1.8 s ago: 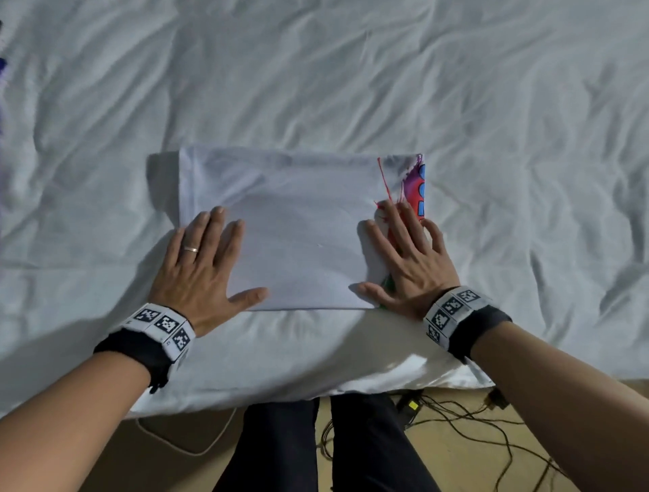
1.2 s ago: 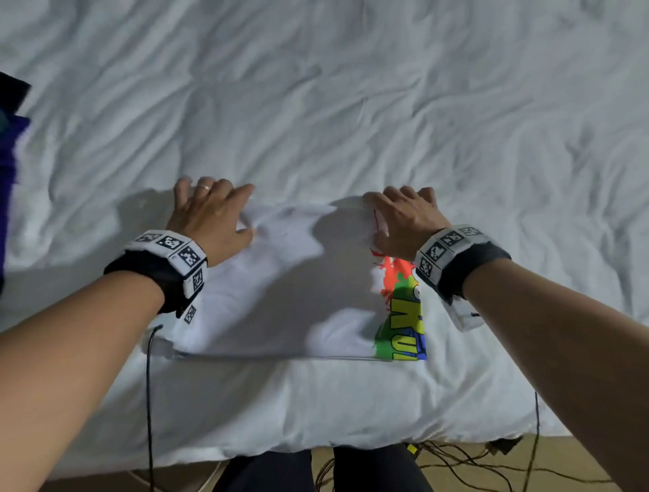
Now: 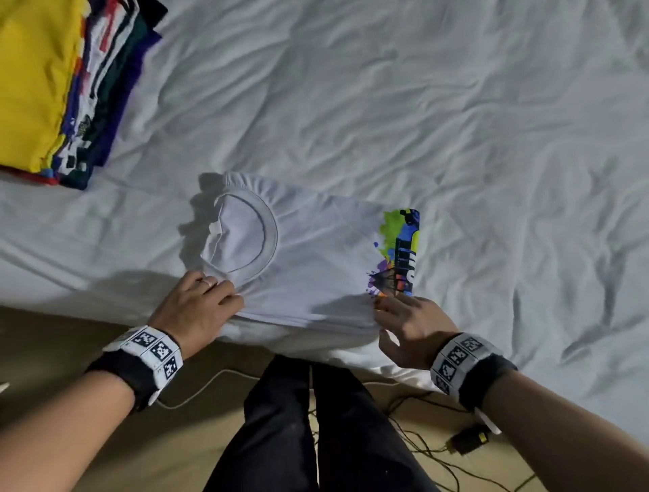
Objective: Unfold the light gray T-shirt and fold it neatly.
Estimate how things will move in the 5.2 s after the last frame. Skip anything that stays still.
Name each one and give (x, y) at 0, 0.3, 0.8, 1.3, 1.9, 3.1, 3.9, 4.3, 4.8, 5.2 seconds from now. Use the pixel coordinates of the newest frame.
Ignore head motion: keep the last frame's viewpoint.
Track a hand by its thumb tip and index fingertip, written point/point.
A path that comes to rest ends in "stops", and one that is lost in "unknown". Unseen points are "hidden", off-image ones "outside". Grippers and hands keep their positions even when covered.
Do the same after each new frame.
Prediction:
light gray printed T-shirt: (314, 259) (306, 260) (307, 267) (289, 257) (42, 159) outside (3, 43) (23, 52) (19, 48) (32, 61)
stack of folded colorful clothes: (56, 81) (56, 81) (56, 81) (56, 81) (56, 81) (56, 81) (56, 81) (56, 81) (65, 82) (79, 94)
left hand: (219, 313)/(228, 306) (214, 284)/(203, 269) (258, 293)/(264, 330) (235, 272)/(223, 270) outside outside outside outside outside outside
right hand: (384, 330)/(387, 328) (368, 240)/(367, 234) (305, 222)/(310, 193) (297, 209)/(290, 199) (81, 140)/(63, 86) outside (26, 97)/(37, 101) (17, 132)/(68, 143) outside/(59, 152) (35, 121)/(85, 137)

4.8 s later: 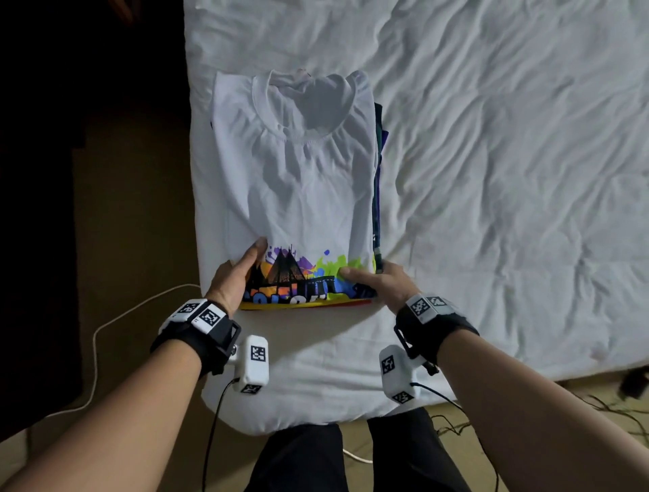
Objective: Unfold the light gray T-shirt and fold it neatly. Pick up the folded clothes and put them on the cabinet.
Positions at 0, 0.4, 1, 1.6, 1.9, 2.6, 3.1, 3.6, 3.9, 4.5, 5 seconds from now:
light gray printed T-shirt: (299, 191) (333, 200) (400, 202) (391, 199) (387, 196) (392, 201) (395, 200) (431, 239) (487, 375) hidden hidden
stack of folded colorful clothes: (302, 203) (333, 212) (385, 209) (381, 209) (380, 208) (386, 214) (387, 213) (407, 244) (421, 330) outside hidden
left hand: (266, 232)/(273, 260) (314, 253)/(329, 266) (410, 252)/(410, 280) (329, 163)/(287, 175) (334, 163)/(303, 175) (344, 167)/(330, 173) (356, 169)/(337, 180) (356, 239)/(318, 238) outside/(294, 449) unknown
right hand: (340, 271)/(352, 271) (402, 255)/(408, 251) (497, 237)/(464, 250) (455, 243)/(440, 248) (450, 243)/(433, 249) (450, 243)/(438, 244) (451, 246)/(455, 239) (546, 248)/(520, 217) (641, 292)/(602, 249) unknown

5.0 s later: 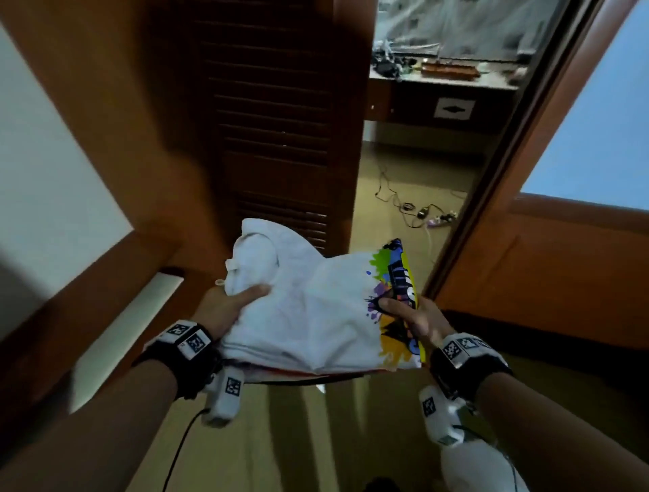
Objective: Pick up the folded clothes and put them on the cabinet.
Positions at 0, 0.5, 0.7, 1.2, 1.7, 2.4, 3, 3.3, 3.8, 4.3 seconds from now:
light gray printed T-shirt: (319, 304) (208, 238) (157, 232) (42, 258) (56, 313) (49, 325) (51, 322) (51, 322) (41, 319) (41, 317)
stack of folded colorful clothes: (320, 317) (212, 246) (164, 240) (51, 264) (64, 316) (58, 329) (59, 326) (59, 326) (49, 324) (50, 322)
left hand: (268, 285)/(260, 296) (157, 236)/(153, 259) (102, 240)/(101, 260) outside (14, 333)/(21, 345) (5, 357)/outside (75, 341)/(42, 331) (76, 341)/(39, 331) (63, 343)/(39, 327) (62, 343)/(30, 331)
right hand: (380, 299)/(381, 296) (252, 217)/(253, 216) (198, 206)/(199, 207) (79, 228)/(83, 228) (81, 285)/(81, 285) (75, 295)/(82, 295) (93, 318)/(72, 306) (97, 316)/(72, 305) (99, 310)/(70, 302) (94, 306)/(64, 299)

